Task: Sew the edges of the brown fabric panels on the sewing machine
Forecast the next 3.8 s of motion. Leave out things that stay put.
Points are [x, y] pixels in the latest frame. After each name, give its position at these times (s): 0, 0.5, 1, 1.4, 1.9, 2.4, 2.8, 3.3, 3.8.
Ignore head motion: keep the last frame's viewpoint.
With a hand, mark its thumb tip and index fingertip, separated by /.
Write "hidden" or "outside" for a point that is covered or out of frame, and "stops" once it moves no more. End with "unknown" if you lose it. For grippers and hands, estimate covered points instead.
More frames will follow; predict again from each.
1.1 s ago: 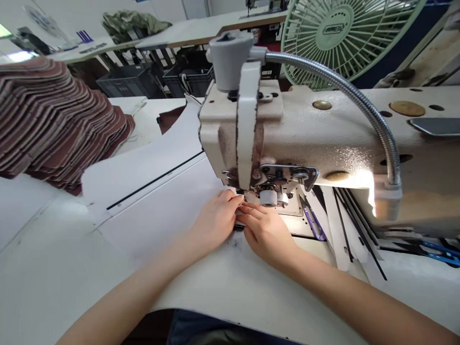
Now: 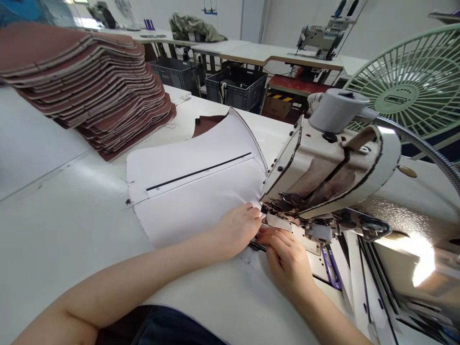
sewn brown panel assembly with white backing and black stripe: [198, 187] [203, 190] [164, 219] [127, 260] [15, 201] [109, 279] [80, 299] [76, 313] outside
left hand: [253, 225]/[253, 231] [177, 189]/[145, 154] [100, 243]/[112, 237] [54, 264]/[77, 257] unknown
right hand: [272, 241]/[257, 247] [270, 242]/[256, 246] [258, 240]/[248, 235] [213, 250]/[226, 257] [186, 215]/[187, 226] [210, 238]/[203, 240] [178, 277]/[171, 253] outside/[120, 322] [136, 278]/[162, 262]

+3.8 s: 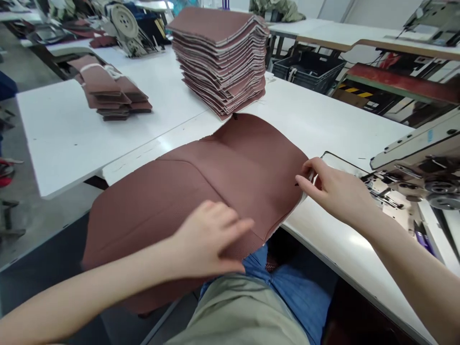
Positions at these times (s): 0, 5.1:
left hand: [235, 240]/[240, 215] outside

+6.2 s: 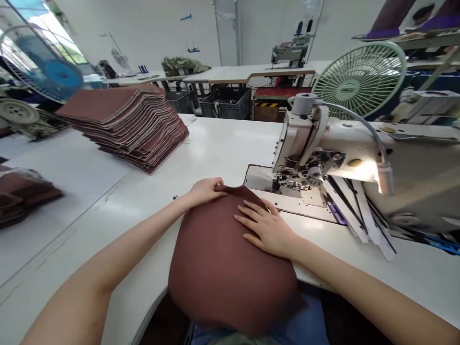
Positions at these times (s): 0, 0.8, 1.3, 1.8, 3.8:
small curved brown fabric piece: [230, 257] [213, 199] [216, 203] [211, 199] [233, 232]
left hand: [225, 194]/[223, 191] [199, 239]/[212, 229] [188, 250]/[201, 248] [159, 246]/[174, 249] unknown
right hand: [247, 229]/[234, 213] [222, 186]/[222, 176] [226, 191]/[226, 181] [226, 192]/[224, 183] [254, 233]/[240, 220]

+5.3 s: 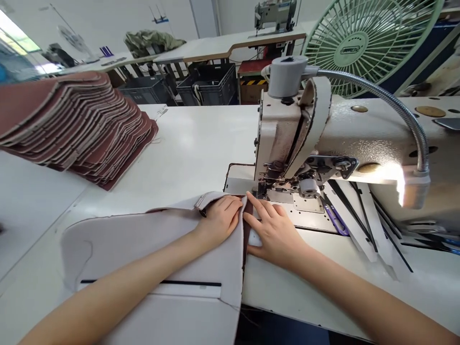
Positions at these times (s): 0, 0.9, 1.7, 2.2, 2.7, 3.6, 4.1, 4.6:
small curved brown fabric piece: [245, 244] hidden hidden [251, 229] [251, 224] [251, 224] [250, 231] [250, 239]
left hand: [237, 209]/[246, 206] [245, 207]/[252, 200] [242, 207]/[253, 201] [242, 209]/[248, 206] [242, 209]/[247, 205] [241, 208]/[246, 209] [242, 207]/[252, 198] [243, 206]/[253, 198]
right hand: [244, 241]/[243, 218] [248, 239]/[245, 227] [249, 237]/[248, 213] [267, 201]/[260, 206] [258, 199]/[259, 204] [257, 199]/[252, 194] [259, 232]/[256, 227] [248, 293]/[242, 282]

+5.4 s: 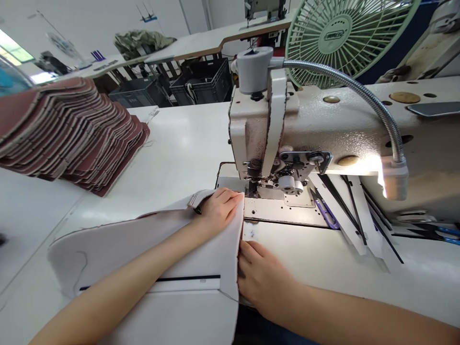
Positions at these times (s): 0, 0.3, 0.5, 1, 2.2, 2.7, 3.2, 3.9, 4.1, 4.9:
small curved brown fabric piece: hidden hidden hidden hidden hidden hidden hidden [248, 309] [249, 297] [243, 287]
white-backed brown panel with black stripe: [151, 278] [159, 271] [168, 265] [169, 262] [169, 258] [169, 265] [169, 257] [172, 247] [173, 243] [172, 225]
left hand: [235, 202]/[245, 196] [241, 199]/[251, 194] [247, 196]/[256, 191] [247, 194]/[255, 191] [248, 192]/[252, 195] [249, 201]/[254, 195] [247, 199]/[253, 195] [233, 235]/[258, 222] [239, 300]/[260, 241] [228, 264]/[259, 239]
right hand: [239, 289]/[235, 279] [246, 280]/[243, 276] [253, 273]/[250, 271] [256, 273]/[250, 270] [254, 265]/[252, 267] [256, 272]/[252, 271] [256, 259]/[255, 262] [250, 262]/[249, 259] [249, 267]/[246, 259] [253, 275]/[241, 258]

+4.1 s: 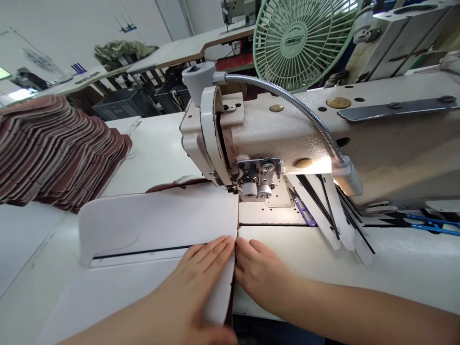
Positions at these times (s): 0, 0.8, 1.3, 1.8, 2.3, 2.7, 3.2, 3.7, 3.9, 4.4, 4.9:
small curved brown fabric piece: [231, 307] [224, 298] [226, 264] [230, 243] [231, 234] [224, 224] [176, 132] [171, 134] [165, 136] [162, 136] [156, 138]
white-backed brown panel with black stripe: [151, 261] [149, 242] [149, 226] [154, 208] [154, 195] [155, 187] [148, 189] [146, 212] [151, 210] [156, 208] [161, 202]
left hand: [219, 312]/[239, 248] [206, 276]/[239, 246] [212, 248]/[235, 239] [215, 230]/[233, 217] [223, 218]/[229, 214] [205, 217]/[227, 209] unknown
right hand: [234, 275]/[231, 267] [237, 283]/[225, 266] [240, 293]/[223, 257] [251, 264]/[226, 236] [247, 238]/[230, 225] [248, 235]/[230, 217] [239, 225]/[231, 215] [240, 226]/[230, 213] [239, 221]/[229, 209] [239, 218]/[229, 214] [249, 213]/[236, 205]

